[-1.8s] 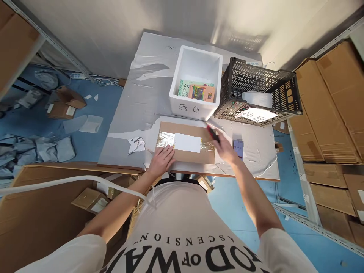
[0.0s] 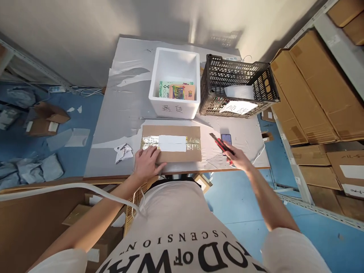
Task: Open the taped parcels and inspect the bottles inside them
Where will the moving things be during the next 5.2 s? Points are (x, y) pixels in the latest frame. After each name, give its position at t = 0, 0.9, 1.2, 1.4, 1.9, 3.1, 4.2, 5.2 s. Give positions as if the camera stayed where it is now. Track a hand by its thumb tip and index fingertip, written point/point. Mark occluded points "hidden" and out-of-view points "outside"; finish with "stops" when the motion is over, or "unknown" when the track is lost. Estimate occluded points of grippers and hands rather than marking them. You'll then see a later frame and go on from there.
red and black utility knife: (221, 146) (212, 149) (215, 161) (222, 157) (200, 162) (191, 128) (195, 129) (202, 142)
left hand: (166, 162)/(163, 149) (175, 164)/(171, 139) (175, 163)/(170, 138) (176, 163)/(171, 139) (145, 129)/(146, 123) (151, 174)/(154, 163) (142, 141)/(139, 141) (171, 161)/(167, 136)
right hand: (225, 152)/(223, 141) (216, 161)/(212, 150) (219, 170)/(214, 159) (223, 165)/(221, 155) (205, 163)/(205, 162) (202, 133)/(203, 132) (206, 131)/(206, 132) (206, 152)/(207, 140)

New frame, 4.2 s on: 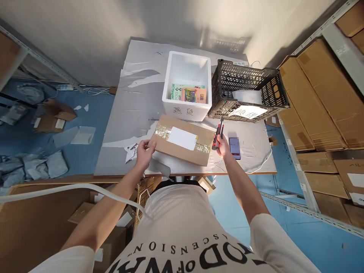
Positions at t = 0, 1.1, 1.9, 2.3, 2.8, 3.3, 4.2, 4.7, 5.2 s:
taped brown cardboard parcel: (183, 140) (181, 143) (180, 145) (180, 145) (181, 143) (180, 145) (180, 143) (182, 150) (180, 144)
red and black utility knife: (218, 134) (225, 146) (230, 156) (232, 160) (218, 153) (204, 164) stops
left hand: (155, 143)/(152, 142) (182, 163)/(179, 139) (182, 165)/(175, 139) (182, 165)/(176, 138) (180, 162)/(180, 150) (180, 163)/(180, 152) (157, 165)/(162, 136) (156, 150)/(158, 135) unknown
right hand: (218, 135)/(217, 136) (217, 156)/(217, 143) unknown

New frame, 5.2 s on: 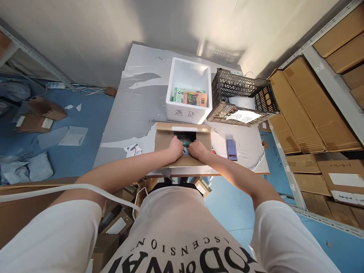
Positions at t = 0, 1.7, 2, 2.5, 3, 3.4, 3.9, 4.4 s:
taped brown cardboard parcel: (183, 144) (185, 149) (184, 147) (181, 143) (144, 127) stops
small green and white bottle carton: (185, 140) (178, 143) (184, 141) (184, 139) (212, 144) (198, 150) (203, 149) (203, 148)
right hand: (189, 152)/(190, 153) (188, 146)/(185, 139) (187, 145)/(188, 136) (190, 146)/(185, 135) (220, 153)/(218, 142) (202, 156)/(198, 148) (201, 155)/(202, 143) (209, 149)/(210, 145)

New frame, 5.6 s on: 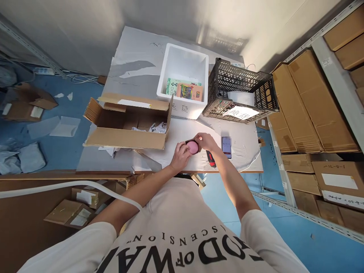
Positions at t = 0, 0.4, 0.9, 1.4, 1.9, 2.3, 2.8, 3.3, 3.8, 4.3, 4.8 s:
small green and white bottle carton: (192, 146) (191, 148) (184, 149) (186, 147) (193, 146) (196, 149) stops
pink bottle with silver lid: (193, 147) (193, 147) (190, 146) (193, 143) (219, 131) (208, 126) (197, 134) (202, 147) (202, 139) stops
left hand: (189, 154)/(191, 157) (190, 155)/(192, 157) (191, 158)/(180, 138) (191, 154)/(189, 141) (193, 158)/(188, 137) (199, 159)/(194, 138) (200, 160)/(195, 139) (199, 168)/(195, 146) (189, 158)/(194, 152) (195, 165)/(185, 147) (188, 156)/(193, 150)
right hand: (197, 138)/(195, 140) (197, 139)/(196, 137) (189, 151)/(192, 144) (193, 149)/(195, 136) (235, 147)/(242, 127) (224, 147)/(215, 141) (210, 151)/(202, 144) (212, 121)/(212, 120) (225, 116)/(215, 111) (212, 121)/(217, 115) (221, 122)/(216, 112)

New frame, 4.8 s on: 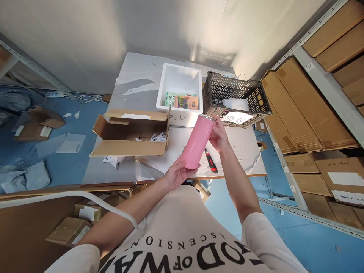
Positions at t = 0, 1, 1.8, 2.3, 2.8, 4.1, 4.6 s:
pink bottle with silver lid: (198, 142) (200, 143) (201, 145) (192, 152) (190, 154) hidden hidden
left hand: (186, 160)/(191, 154) (189, 165)/(187, 155) (193, 163)/(186, 144) (192, 162)/(186, 144) (191, 162)/(184, 148) (190, 161)/(187, 145) (188, 162)/(181, 140)
right hand: (213, 126)/(209, 118) (212, 128)/(210, 121) (207, 148)/(211, 135) (194, 161)/(190, 149) (192, 165)/(187, 151) (194, 156)/(190, 149) (191, 158)/(187, 148)

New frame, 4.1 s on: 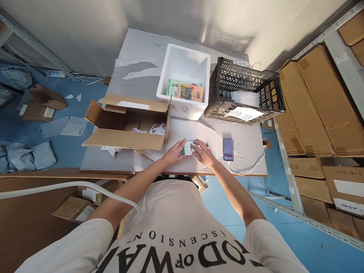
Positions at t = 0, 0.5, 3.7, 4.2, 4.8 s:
taped brown cardboard parcel: (129, 124) (129, 124) (181, 142) (180, 145) (176, 148)
small green and white bottle carton: (189, 148) (189, 148) (227, 93) stops
left hand: (189, 157)/(188, 140) (187, 158)/(181, 135) (149, 164)/(151, 153) (153, 159)/(152, 150) (153, 146)/(151, 146)

